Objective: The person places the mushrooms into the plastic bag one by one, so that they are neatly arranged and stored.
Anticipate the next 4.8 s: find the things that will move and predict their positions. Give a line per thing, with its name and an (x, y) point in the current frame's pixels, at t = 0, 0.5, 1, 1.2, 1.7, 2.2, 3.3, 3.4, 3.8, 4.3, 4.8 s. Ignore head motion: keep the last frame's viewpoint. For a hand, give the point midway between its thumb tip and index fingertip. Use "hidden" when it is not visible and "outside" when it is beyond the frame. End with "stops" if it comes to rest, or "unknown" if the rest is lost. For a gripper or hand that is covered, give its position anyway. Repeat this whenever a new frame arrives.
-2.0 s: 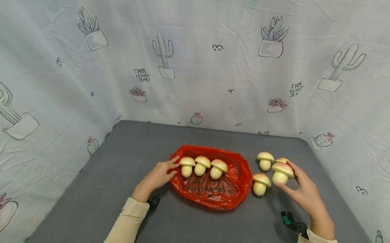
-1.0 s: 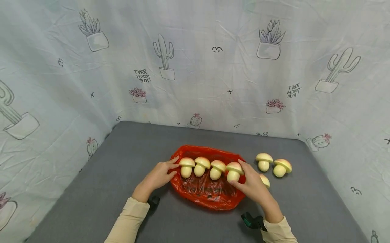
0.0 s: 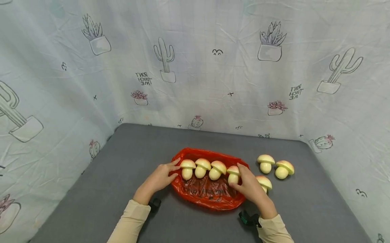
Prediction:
cream mushroom with pinkish cap: (264, 184) (264, 184) (264, 184) (264, 184) (264, 184) (264, 184) (268, 181) (268, 180) (265, 176) (243, 174) (215, 176)
right hand: (233, 174) (233, 174) (237, 172) (246, 173) (258, 183) (261, 186) (266, 184) (266, 182) (263, 178) (241, 176) (212, 177)

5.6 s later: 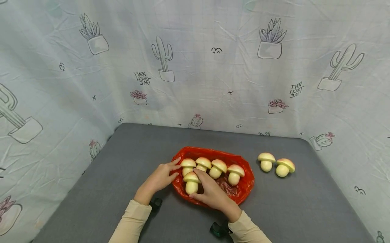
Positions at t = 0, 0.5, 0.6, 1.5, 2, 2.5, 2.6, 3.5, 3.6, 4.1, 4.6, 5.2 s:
right hand: (189, 183) (190, 185) (190, 185) (214, 172) (235, 167) (260, 163) (266, 162) (288, 164) (288, 165) (284, 167) (287, 169) (287, 171)

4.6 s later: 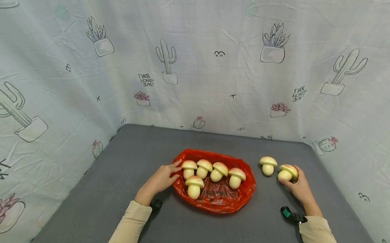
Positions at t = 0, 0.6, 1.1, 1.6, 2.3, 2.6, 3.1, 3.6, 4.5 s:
cream mushroom with pinkish cap: (287, 173) (287, 175) (280, 175) (269, 176) (248, 177) (241, 178) (231, 182) (217, 187) (211, 190)
right hand: (289, 173) (289, 175) (281, 176) (270, 175) (247, 176) (240, 177) (229, 181) (214, 187) (208, 190)

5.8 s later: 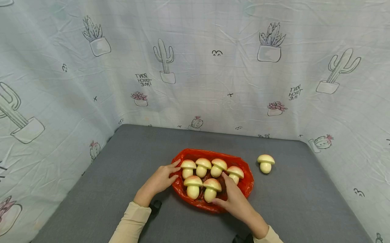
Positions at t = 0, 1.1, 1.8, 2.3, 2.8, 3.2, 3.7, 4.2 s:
right hand: (216, 188) (254, 169) (270, 162) (268, 162) (267, 163) (267, 164) (267, 166) (263, 166)

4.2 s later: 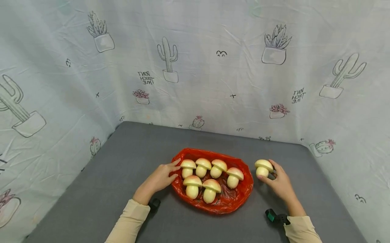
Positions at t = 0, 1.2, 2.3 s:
cream mushroom with pinkish cap: (263, 169) (236, 180) (229, 193)
right hand: (264, 168) (236, 180) (228, 194)

